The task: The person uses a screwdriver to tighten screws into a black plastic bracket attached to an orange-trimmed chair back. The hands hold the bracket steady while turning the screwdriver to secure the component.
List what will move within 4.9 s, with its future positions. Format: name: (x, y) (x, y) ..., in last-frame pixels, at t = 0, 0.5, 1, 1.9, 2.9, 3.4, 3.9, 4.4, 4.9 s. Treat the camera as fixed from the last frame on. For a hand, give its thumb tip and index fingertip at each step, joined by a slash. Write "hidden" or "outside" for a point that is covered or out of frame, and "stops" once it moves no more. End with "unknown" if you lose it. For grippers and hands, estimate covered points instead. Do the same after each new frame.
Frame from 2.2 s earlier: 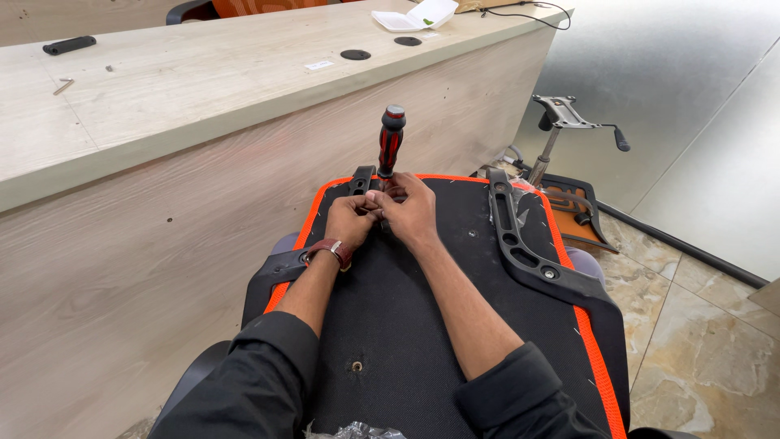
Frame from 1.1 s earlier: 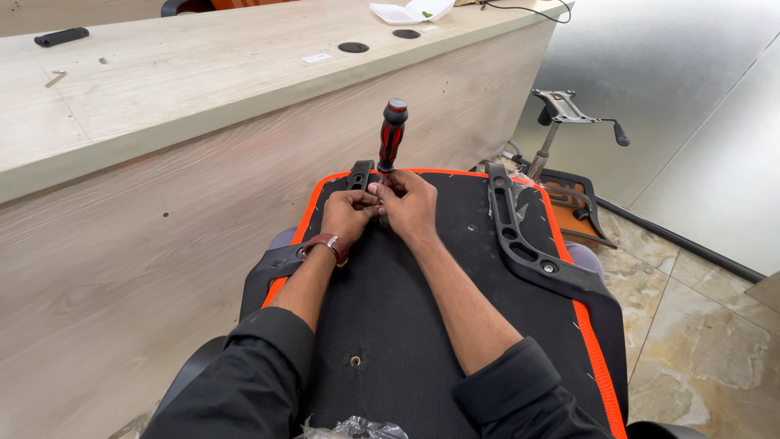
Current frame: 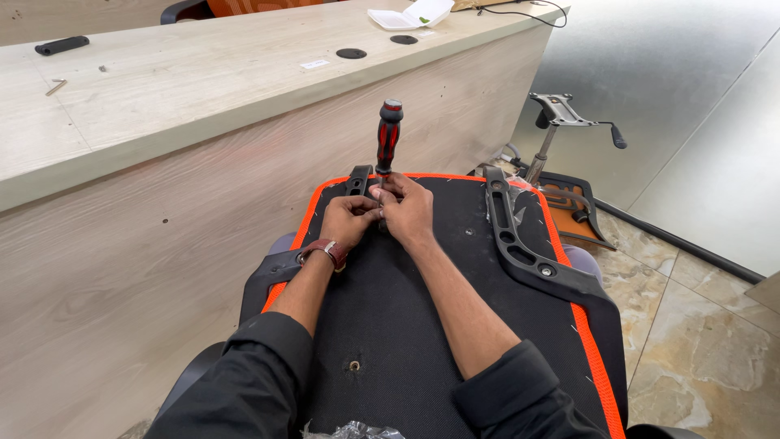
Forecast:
red and black screwdriver: (386, 150) (387, 159) (406, 156) (393, 150) (407, 153) (401, 156) (395, 158) stops
left hand: (380, 213)/(379, 209) (382, 228)/(381, 212) (388, 228)/(377, 216) (377, 218)/(385, 203) (376, 221)/(384, 206) (382, 224)/(381, 213) (383, 223)/(381, 211) (385, 220)/(382, 212) (383, 213)/(384, 208)
right hand: (378, 189)/(378, 177) (372, 192)/(376, 181) (385, 187)/(394, 158) (385, 178)/(397, 151) (380, 170)/(397, 151) (371, 179)/(395, 170) (367, 179)/(391, 170) (368, 177)/(387, 161) (370, 175)/(387, 156)

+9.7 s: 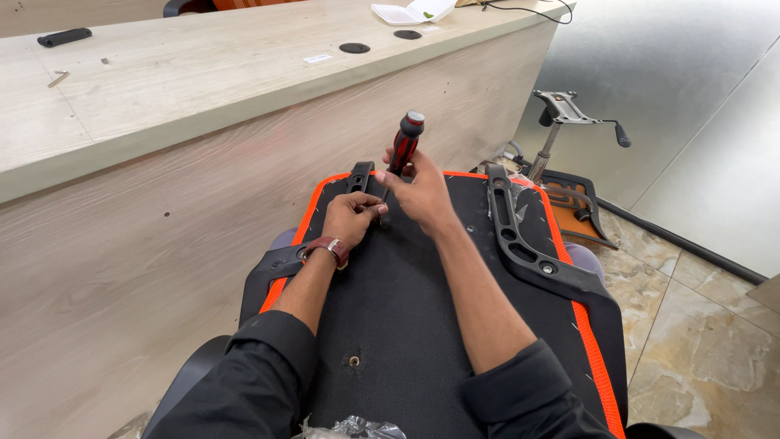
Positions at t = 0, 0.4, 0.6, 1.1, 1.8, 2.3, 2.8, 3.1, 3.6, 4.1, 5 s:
red and black screwdriver: (401, 154) (398, 152) (393, 152) (385, 150) (400, 157) (396, 154) (383, 157) (393, 157) stops
right hand: (376, 174)/(389, 147) (375, 173)/(388, 160) (381, 172)/(383, 147) (381, 175)/(382, 149) (373, 181)/(394, 167) (375, 179)/(392, 159) (373, 182)/(384, 155) (371, 181)/(385, 152) (378, 176)/(388, 148) (371, 181)/(384, 160) (373, 182)/(391, 171)

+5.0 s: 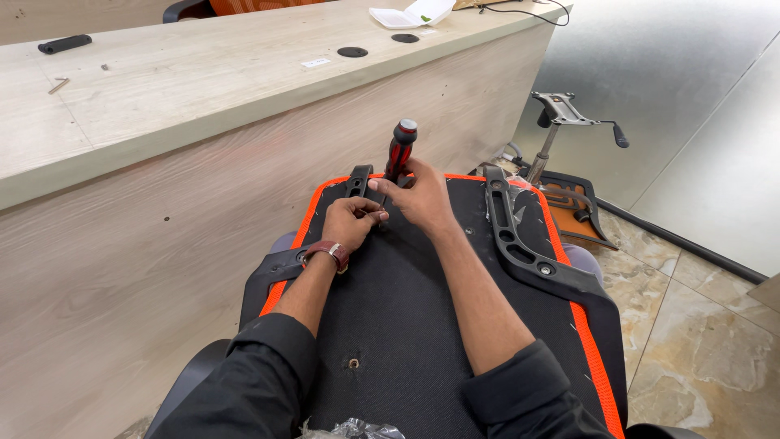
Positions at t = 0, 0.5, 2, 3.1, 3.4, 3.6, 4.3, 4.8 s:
red and black screwdriver: (397, 160) (397, 159) (385, 163) (391, 159) (382, 158) (386, 161) stops
right hand: (373, 184)/(391, 174) (373, 185)/(389, 171) (372, 187)/(373, 163) (379, 184)/(381, 157) (368, 186)/(379, 168) (377, 187)/(379, 162) (369, 191)/(388, 178) (366, 190)/(384, 172)

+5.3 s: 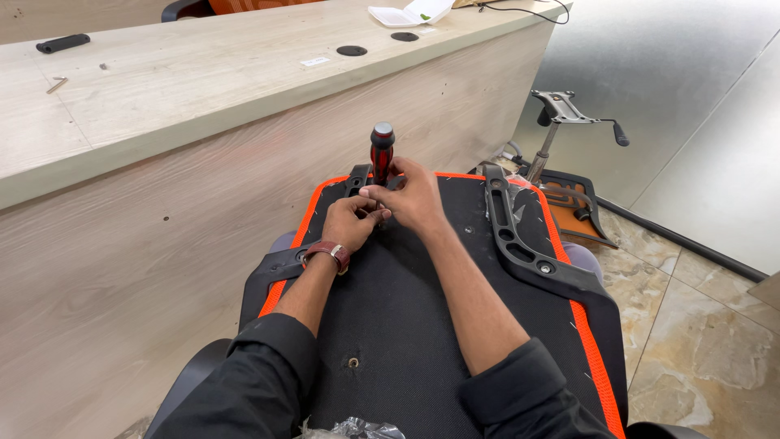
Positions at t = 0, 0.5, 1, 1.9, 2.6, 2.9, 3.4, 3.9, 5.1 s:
red and black screwdriver: (381, 165) (385, 164) (389, 161) (383, 160) (390, 161) (386, 166) (367, 171) (386, 158) (386, 164)

